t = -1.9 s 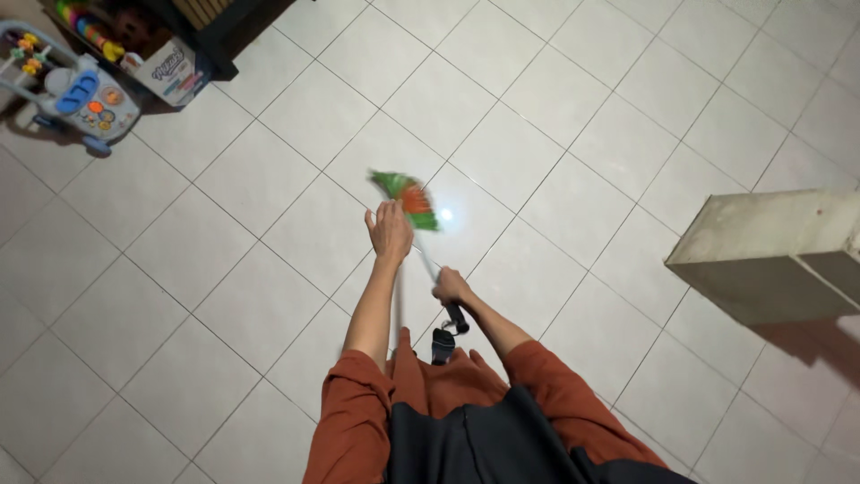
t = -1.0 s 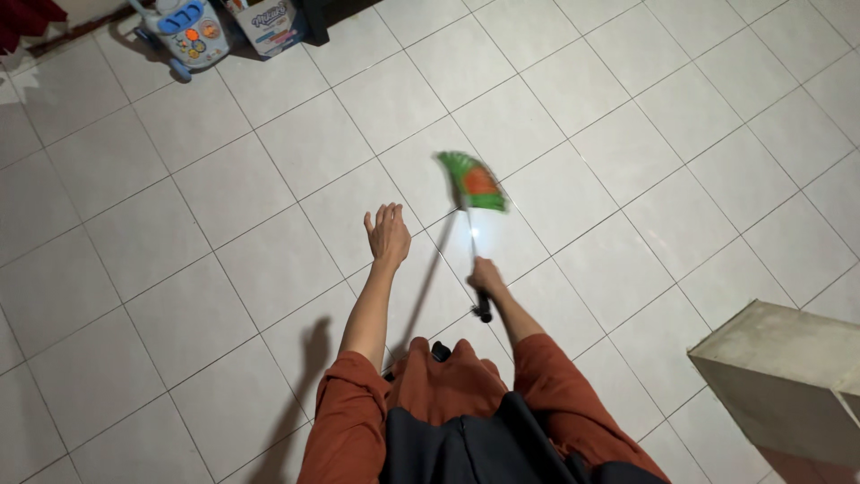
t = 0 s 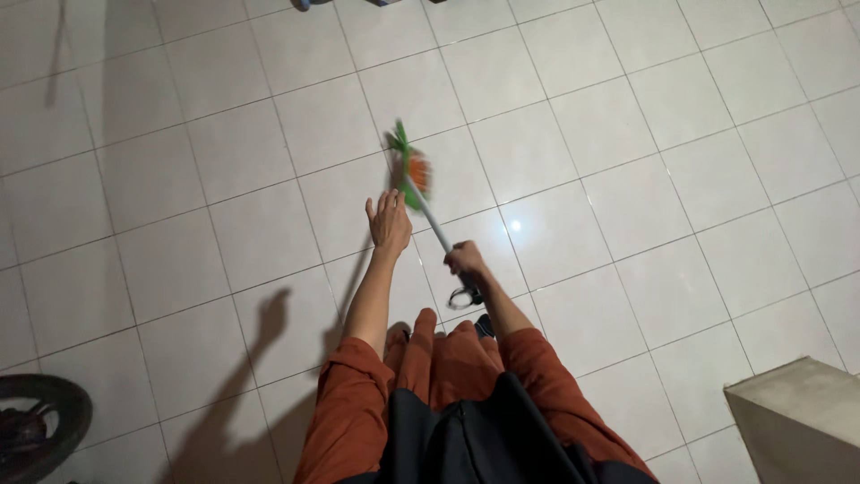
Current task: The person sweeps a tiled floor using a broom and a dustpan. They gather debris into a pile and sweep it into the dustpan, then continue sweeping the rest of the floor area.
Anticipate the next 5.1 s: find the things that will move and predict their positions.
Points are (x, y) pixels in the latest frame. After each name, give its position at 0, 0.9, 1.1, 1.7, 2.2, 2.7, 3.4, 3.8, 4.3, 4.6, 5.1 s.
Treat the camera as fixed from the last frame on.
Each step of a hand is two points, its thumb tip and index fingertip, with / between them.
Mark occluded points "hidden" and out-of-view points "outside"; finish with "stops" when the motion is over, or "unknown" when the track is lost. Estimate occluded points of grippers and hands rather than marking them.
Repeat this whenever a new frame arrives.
green and orange broom: (429, 215) (389, 254) (375, 229) (437, 348) (384, 262) (443, 267) (494, 157) (444, 155) (487, 66) (514, 87) (427, 32)
left hand: (400, 212)/(400, 194) (348, 247)/(348, 227) (346, 258)/(348, 236) (336, 323)/(336, 302) (327, 317)/(328, 295) (339, 241)/(340, 220) (352, 158)/(355, 139) (365, 108)/(364, 90) (401, 64)/(400, 47) (388, 73)/(387, 57) (395, 34)/(397, 17)
right hand: (443, 256)/(446, 258) (406, 285)/(404, 292) (426, 298)/(430, 280) (416, 391)/(425, 388) (419, 347)/(429, 323) (428, 310)/(438, 306) (484, 217)/(491, 207) (435, 193)/(445, 187) (502, 126)/(504, 110) (502, 126)/(505, 127) (465, 90)/(466, 78)

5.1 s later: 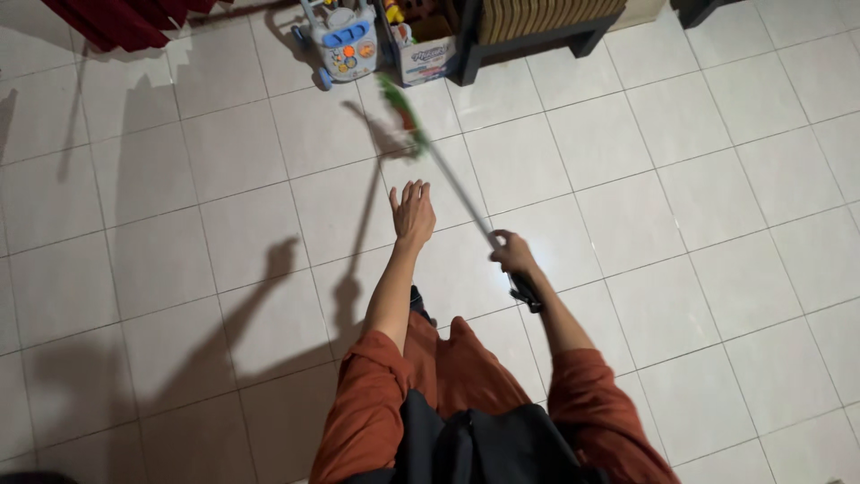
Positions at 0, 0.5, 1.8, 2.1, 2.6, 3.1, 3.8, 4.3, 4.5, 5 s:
green and orange broom: (454, 186) (498, 165) (337, 110) (395, 122) (390, 129) (434, 179) (494, 217) (368, 242) (403, 228) (378, 328)
left hand: (422, 201)/(424, 182) (386, 155)/(386, 138) (347, 136)/(341, 118) (330, 144)/(324, 128) (348, 149)/(344, 132) (365, 170)/(361, 153) (374, 217)/(372, 198) (358, 268)/(355, 249) (342, 277)/(338, 259) (282, 334)/(275, 317)
right hand: (494, 252)/(494, 232) (481, 210)/(488, 206) (399, 174)/(394, 154) (395, 181)/(402, 166) (435, 189)/(425, 163) (428, 226)/(437, 219) (489, 267)/(494, 262) (422, 292)/(423, 279) (446, 303)/(447, 283) (369, 372)/(377, 366)

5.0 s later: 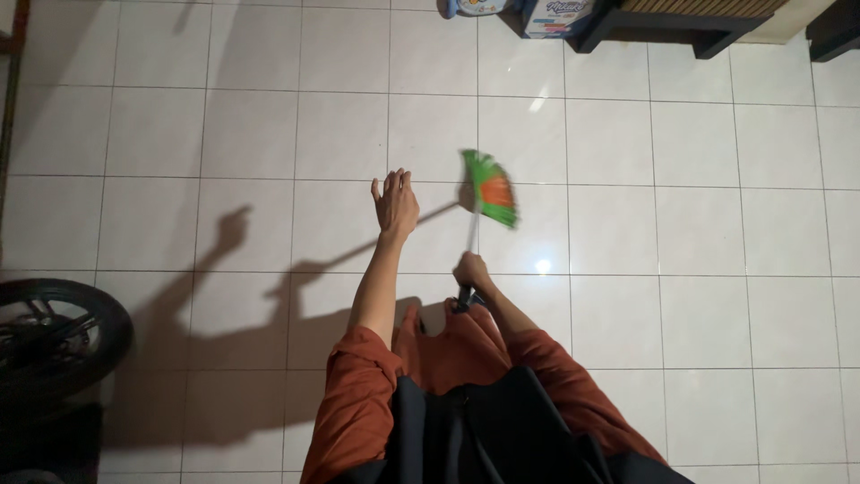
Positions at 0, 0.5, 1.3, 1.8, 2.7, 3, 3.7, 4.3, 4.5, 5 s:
green and orange broom: (476, 226) (491, 179) (445, 157) (437, 176) (425, 108) (425, 59) (356, 145) (435, 247) (370, 239) (458, 270)
left hand: (408, 191)/(406, 173) (384, 192)/(383, 174) (386, 188)/(385, 169) (381, 155)/(376, 134) (372, 120)/(366, 102) (369, 112)/(365, 92) (325, 175)/(321, 157) (330, 218)/(329, 200) (332, 229)/(330, 211) (329, 273)/(325, 254)
right hand: (455, 264)/(463, 261) (496, 253)/(504, 229) (473, 237)/(476, 214) (430, 214)/(438, 212) (427, 152)/(432, 147) (452, 134)/(454, 114) (389, 195)/(393, 191) (406, 285)/(418, 286) (374, 276)/(379, 278) (441, 327)/(453, 313)

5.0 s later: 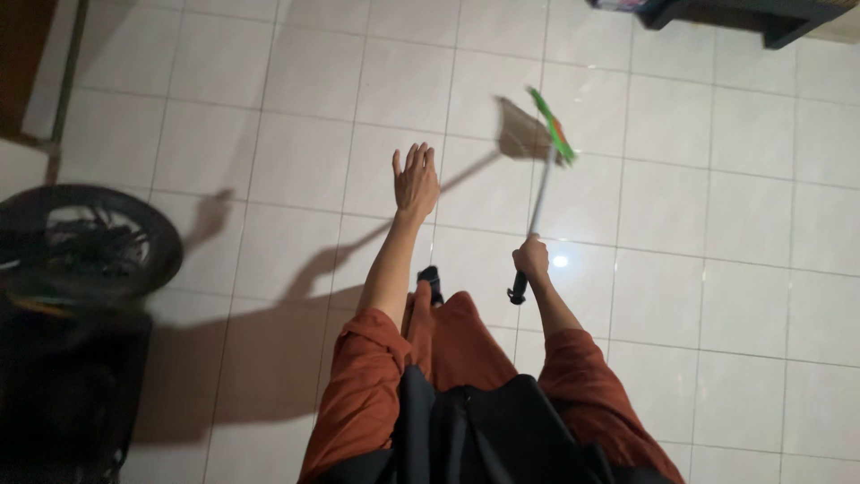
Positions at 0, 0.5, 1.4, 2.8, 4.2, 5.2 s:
green and orange broom: (543, 191) (430, 196) (385, 212) (266, 377) (204, 209) (103, 180)
left hand: (430, 169)/(428, 149) (405, 225)/(403, 204) (334, 271)/(326, 252) (213, 355)/(201, 342) (98, 254)/(83, 239) (32, 165)/(22, 148)
right hand: (519, 247)/(530, 236) (463, 256)/(454, 253) (421, 281)/(426, 277) (320, 388)/(322, 374) (246, 260)/(246, 242) (147, 204)/(152, 198)

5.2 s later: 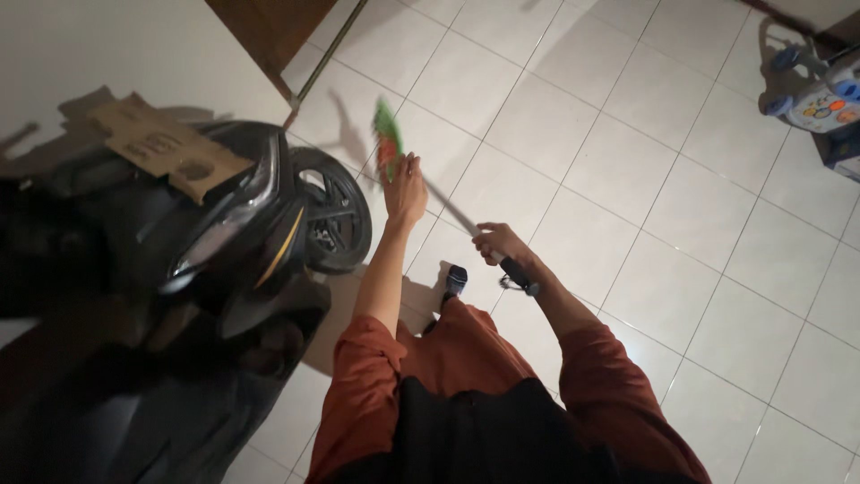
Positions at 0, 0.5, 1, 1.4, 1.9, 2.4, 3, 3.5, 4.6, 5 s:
green and orange broom: (443, 202) (489, 119) (422, 144) (436, 63) (370, 87) (384, 25) (361, 26) (355, 28) outside outside
left hand: (417, 175)/(414, 158) (408, 110)/(405, 93) (408, 81)/(405, 66) (384, 37)/(381, 20) (350, 8)/outside outside outside outside outside outside
right hand: (475, 240)/(470, 231) (495, 170)/(498, 160) (462, 158)/(456, 150) (446, 116)/(450, 107) (406, 86)/(407, 90) (409, 70)/(412, 72) (381, 53)/(386, 52) (382, 37)/(381, 49) outside outside

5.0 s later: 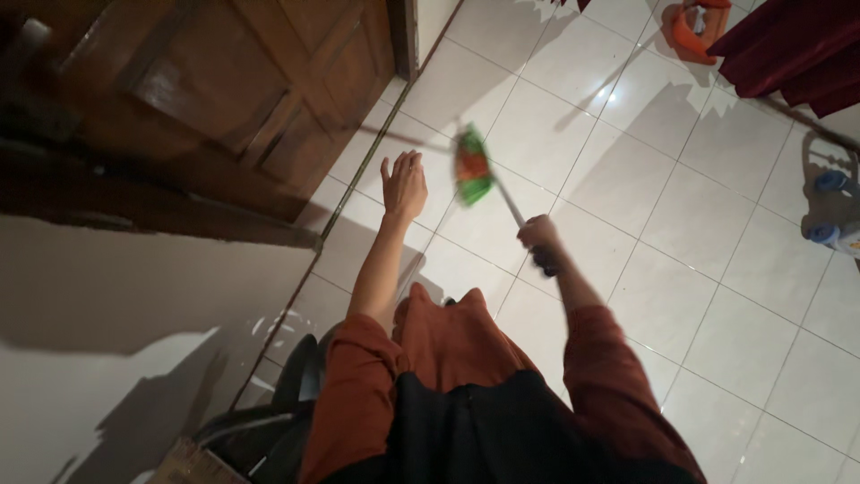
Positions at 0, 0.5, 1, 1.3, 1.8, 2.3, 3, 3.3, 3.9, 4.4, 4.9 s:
green and orange broom: (503, 194) (415, 181) (483, 107) (424, 114) (485, 91) (526, 147) (521, 215) (572, 181) (563, 246) (590, 207) (587, 196)
left hand: (420, 170)/(418, 155) (428, 118)/(429, 103) (414, 74)/(415, 58) (422, 64)/(422, 49) (420, 61)/(422, 47) (456, 83)/(459, 72) (517, 112)/(521, 101) (536, 135)/(541, 124) (569, 165)/(573, 155) (588, 160)/(594, 152) (620, 154)/(628, 148)
right hand: (520, 231)/(523, 224) (443, 208)/(442, 198) (467, 162)/(476, 156) (443, 145)/(440, 147) (473, 154)/(486, 145) (527, 188)/(536, 181) (549, 243)/(549, 246) (542, 229)/(551, 219) (570, 271)/(569, 272) (600, 260)/(603, 254) (560, 231)/(569, 226)

